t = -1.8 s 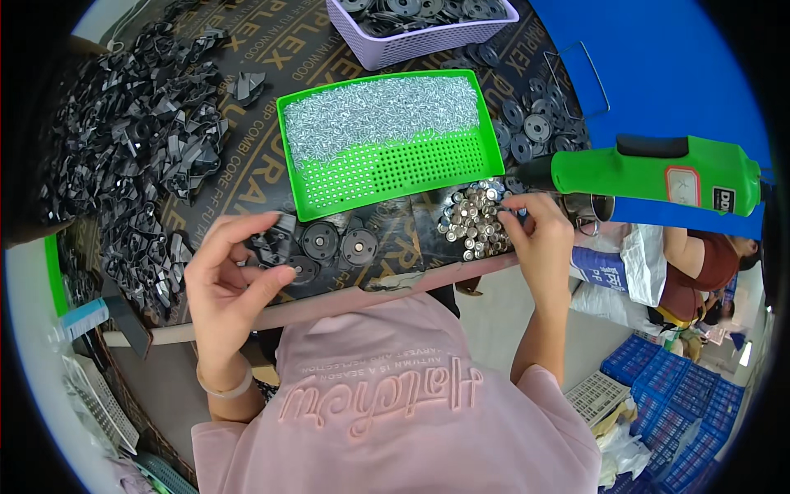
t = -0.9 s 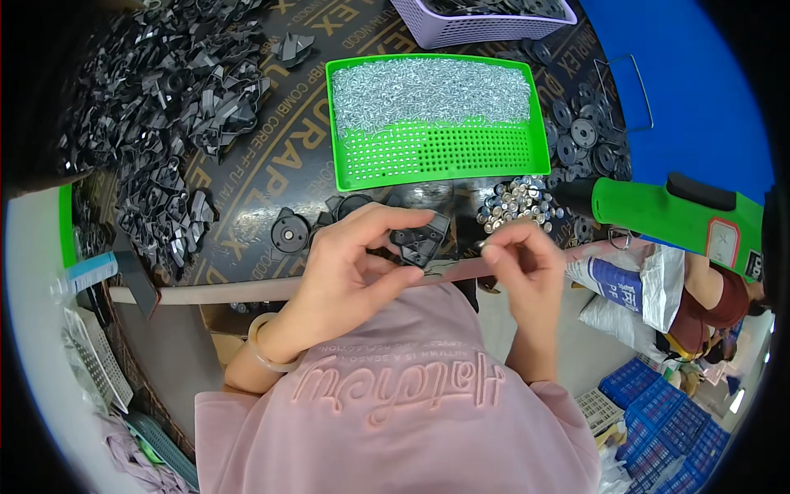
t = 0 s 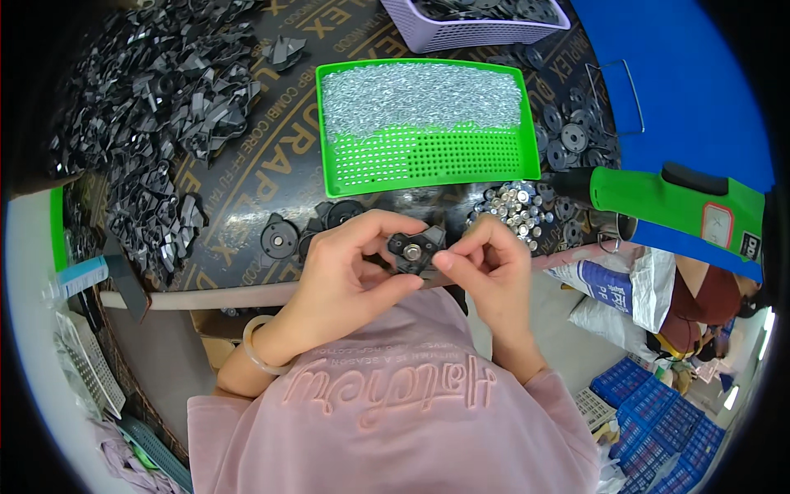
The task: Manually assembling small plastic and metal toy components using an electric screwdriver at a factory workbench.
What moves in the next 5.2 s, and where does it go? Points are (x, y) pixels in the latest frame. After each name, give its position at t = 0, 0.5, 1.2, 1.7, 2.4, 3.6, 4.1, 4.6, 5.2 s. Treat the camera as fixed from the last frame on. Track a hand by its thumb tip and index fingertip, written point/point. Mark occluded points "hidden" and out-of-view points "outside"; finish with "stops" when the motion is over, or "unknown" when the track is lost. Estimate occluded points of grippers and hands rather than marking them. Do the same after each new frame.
black angular plastic base: (415, 251) (406, 243) (398, 244) (393, 258) (395, 257) (423, 247) (415, 228) (422, 229) (422, 229)
small silver metal insert: (412, 252) (404, 242) (402, 242) (399, 255) (408, 252) (429, 244) (419, 228) stops
round black plastic disc: hidden hidden (506, 261) (433, 258) (408, 252) (430, 244) (419, 227) stops
black angular plastic base: hidden hidden hidden hidden hidden hidden (176, 206) (310, 255) (349, 255)
left hand: (408, 282)/(417, 225) (397, 274)/(402, 210) (397, 281)/(413, 204) (399, 289)/(415, 210) (408, 278)/(421, 196) (179, 226)/(168, 192) (166, 210)/(164, 188) (310, 290)/(306, 223) (351, 291)/(352, 213)
right hand: (438, 255)/(457, 256) (566, 186)/(581, 177) (505, 285)/(518, 256) (445, 293)/(459, 242) (424, 281)/(425, 234) (448, 242)/(455, 225) (434, 221)/(448, 207) (553, 232)/(561, 224) (554, 230)/(566, 219)

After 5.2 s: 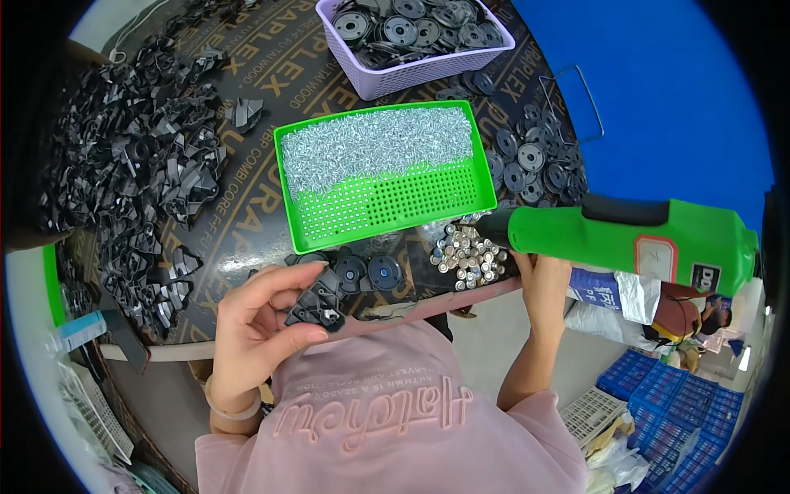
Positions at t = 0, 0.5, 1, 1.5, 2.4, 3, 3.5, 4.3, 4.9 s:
black angular plastic base: (317, 304) (347, 278) (379, 282) (384, 281) (386, 283) (385, 286) (387, 290) (393, 285) (394, 286)
round black plastic disc: hidden hidden hidden hidden hidden (506, 212) (497, 304) (400, 285) (396, 287)
left hand: (323, 336)/(315, 267) (355, 307)/(352, 242) (390, 314)/(378, 241) (393, 306)/(387, 236) (383, 313)/(375, 243) (385, 320)/(374, 247) (385, 321)/(383, 250) (394, 325)/(388, 240) (396, 328)/(388, 247)
right hand: (520, 247)/(531, 235) (509, 246)/(512, 240) (391, 284)/(399, 278) (394, 283)/(409, 281) (519, 228)/(516, 201) (514, 225)/(509, 202) (494, 306)/(501, 279) (407, 314)/(403, 286) (406, 315)/(396, 294)

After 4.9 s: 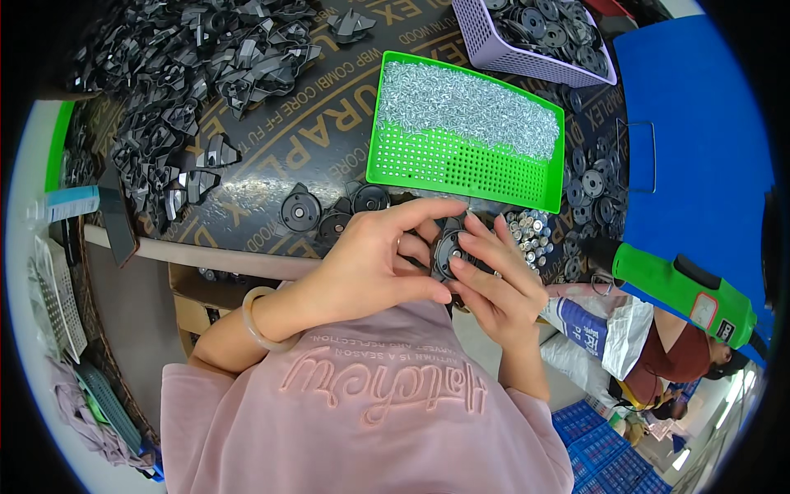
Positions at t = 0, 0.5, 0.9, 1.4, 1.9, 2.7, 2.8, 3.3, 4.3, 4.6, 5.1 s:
black angular plastic base: (449, 251) (447, 271) (499, 238) (474, 227) stops
small silver metal insert: (457, 253) (485, 244) (503, 238) (476, 227) stops
round black plastic disc: (456, 252) (449, 271) (503, 238) (476, 227) stops
black angular plastic base: (219, 152) (219, 152) (219, 152) (226, 149) (257, 163) (379, 236) (381, 238) (418, 250) (454, 273) (449, 269) (441, 265)
small silver metal insert: hidden hidden hidden hidden hidden hidden hidden (494, 269) (456, 275) (450, 271) (442, 267)
left hand: (440, 294)/(460, 210) (437, 286)/(453, 223) (350, 182)/(345, 157) (223, 162)/(227, 135) (219, 152)/(247, 127) (347, 207)/(373, 200) (349, 209)/(374, 201) (401, 257)/(420, 224) (439, 283)/(461, 250) (431, 279)/(455, 244) (422, 273)/(444, 239)
right hand: (448, 284)/(452, 259) (454, 283)/(464, 264) (511, 242)/(516, 237) (483, 234)/(495, 229) (489, 249)/(497, 237) (477, 255)/(491, 242) (478, 254)/(491, 244) (493, 266)/(504, 267) (500, 288)/(517, 269) (582, 214)/(590, 191) (557, 213)/(576, 208)

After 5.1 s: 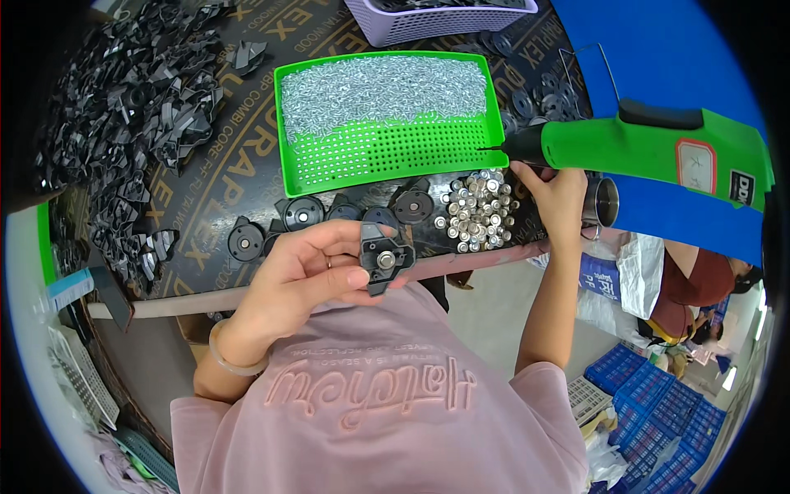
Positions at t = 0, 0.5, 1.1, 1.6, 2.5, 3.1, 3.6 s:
black angular plastic base: (384, 258) (377, 265) (361, 271) (358, 261) (335, 237) (316, 239) (308, 241)
small silver metal insert: (386, 259) (378, 266) (363, 272) (360, 262) (343, 238) (320, 243) (308, 242)
round black plastic disc: hidden hidden (521, 267) (455, 244) (342, 239) (321, 243) (309, 242)
green electric screwdriver: (644, 148) (644, 148) (644, 148) (644, 148) (644, 148) (644, 148) (668, 184)
left hand: (364, 271)/(384, 230) (357, 278)/(377, 235) (342, 286)/(357, 240) (340, 276)/(358, 235) (310, 238)/(334, 214) (312, 262)/(308, 198) (300, 255)/(308, 212)
right hand: (521, 167)/(540, 155) (529, 206)/(548, 174) (572, 284)/(508, 229) (455, 228)/(441, 233) (348, 218)/(352, 211) (500, 271)/(526, 254) (629, 208)/(636, 80)

